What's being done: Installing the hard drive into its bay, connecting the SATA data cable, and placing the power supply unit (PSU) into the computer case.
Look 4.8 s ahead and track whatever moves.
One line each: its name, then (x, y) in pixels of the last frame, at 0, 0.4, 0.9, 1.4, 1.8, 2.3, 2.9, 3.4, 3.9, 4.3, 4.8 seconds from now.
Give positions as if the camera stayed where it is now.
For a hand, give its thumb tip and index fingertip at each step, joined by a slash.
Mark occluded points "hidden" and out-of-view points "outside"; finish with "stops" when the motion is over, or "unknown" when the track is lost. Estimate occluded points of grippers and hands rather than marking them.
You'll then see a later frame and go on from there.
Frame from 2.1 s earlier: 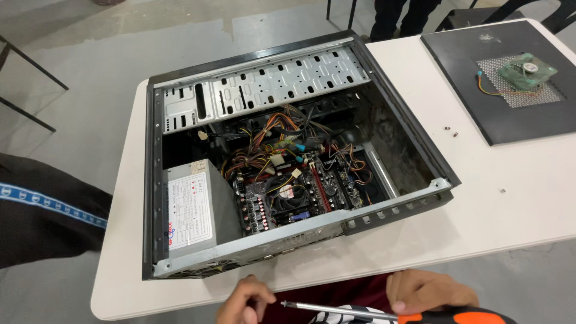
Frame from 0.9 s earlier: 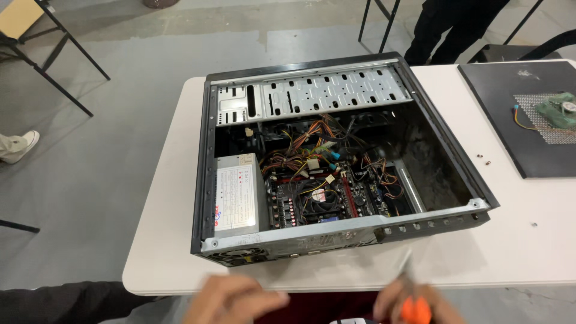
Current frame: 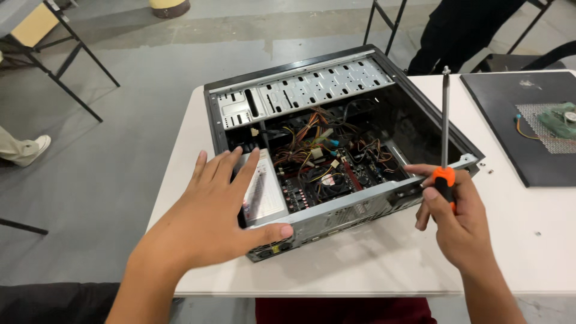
orange and black screwdriver: (445, 162) (441, 164) (432, 166) (427, 167) (424, 168) (428, 166) (428, 168) (429, 166) (424, 166) (435, 200) (331, 317)
small metal screw: (446, 68) (439, 66) (417, 71) (409, 74) (400, 76) (408, 71) (407, 77) (412, 87) (416, 96) (419, 103) (274, 246)
left hand: (289, 234)/(256, 157) (259, 265)/(258, 158) (254, 253)/(269, 164) (291, 230)/(270, 161) (296, 226)/(273, 163) (281, 232)/(272, 167) (265, 250)/(274, 168) (280, 244)/(279, 169) (279, 241)/(278, 169) stops
right hand: (432, 193)/(430, 193) (430, 196)/(426, 196) (426, 198)/(421, 196) (422, 200)/(417, 198) (419, 202)/(413, 198) (422, 199)/(417, 196) (423, 201)/(416, 196) (423, 201)/(417, 196) (419, 199)/(412, 195) (426, 233)/(420, 217) outside

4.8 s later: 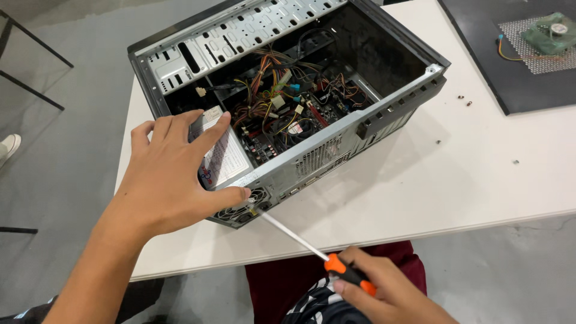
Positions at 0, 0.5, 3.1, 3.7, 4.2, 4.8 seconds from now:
orange and black screwdriver: (322, 257) (295, 267) (286, 286) (294, 278) (299, 271) (288, 291)
open computer case: (284, 99) (283, 101) (282, 106) (275, 105) (270, 106) (269, 106)
small metal screw: (251, 206) (226, 220) (226, 224) (230, 223) (226, 218) (224, 220)
left hand: (247, 198)/(231, 125) (248, 198)/(231, 126) (249, 198)/(228, 129) (246, 198)/(224, 128) (248, 195)/(222, 131) (251, 196)/(221, 135)
right hand: (336, 285)/(336, 284) (308, 299)/(312, 297) (303, 306)/(301, 317) (312, 299)/(311, 297) (319, 304)/(317, 287) (298, 319)/(296, 315)

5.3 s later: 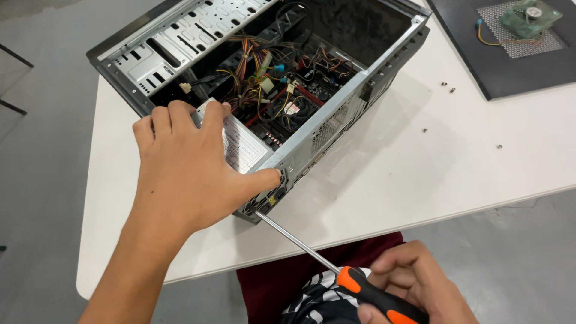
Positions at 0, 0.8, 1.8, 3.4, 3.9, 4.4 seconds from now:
orange and black screwdriver: (337, 271) (343, 265) (344, 266) (344, 268) (344, 268) (347, 260)
open computer case: (272, 85) (271, 85) (262, 82) (268, 81) (267, 80) (260, 81)
right hand: (364, 313)/(370, 282) (369, 290)/(375, 279) (370, 288)/(377, 288) (382, 299)/(383, 271) (374, 299)/(372, 247) (372, 289)/(374, 263)

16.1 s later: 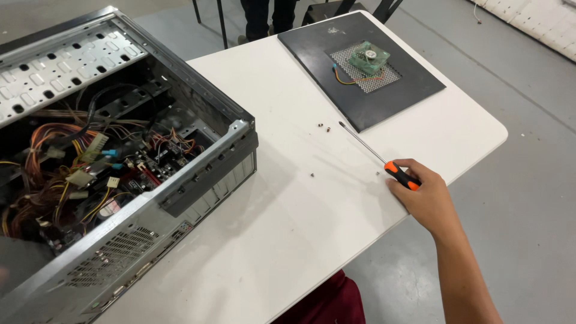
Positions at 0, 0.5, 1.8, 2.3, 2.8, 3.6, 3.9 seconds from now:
orange and black screwdriver: (384, 163) (372, 155) hidden hidden outside outside outside
small metal screw: (378, 174) hidden outside outside outside outside outside
right hand: (392, 186)/(387, 177) (377, 178)/(384, 190) unknown

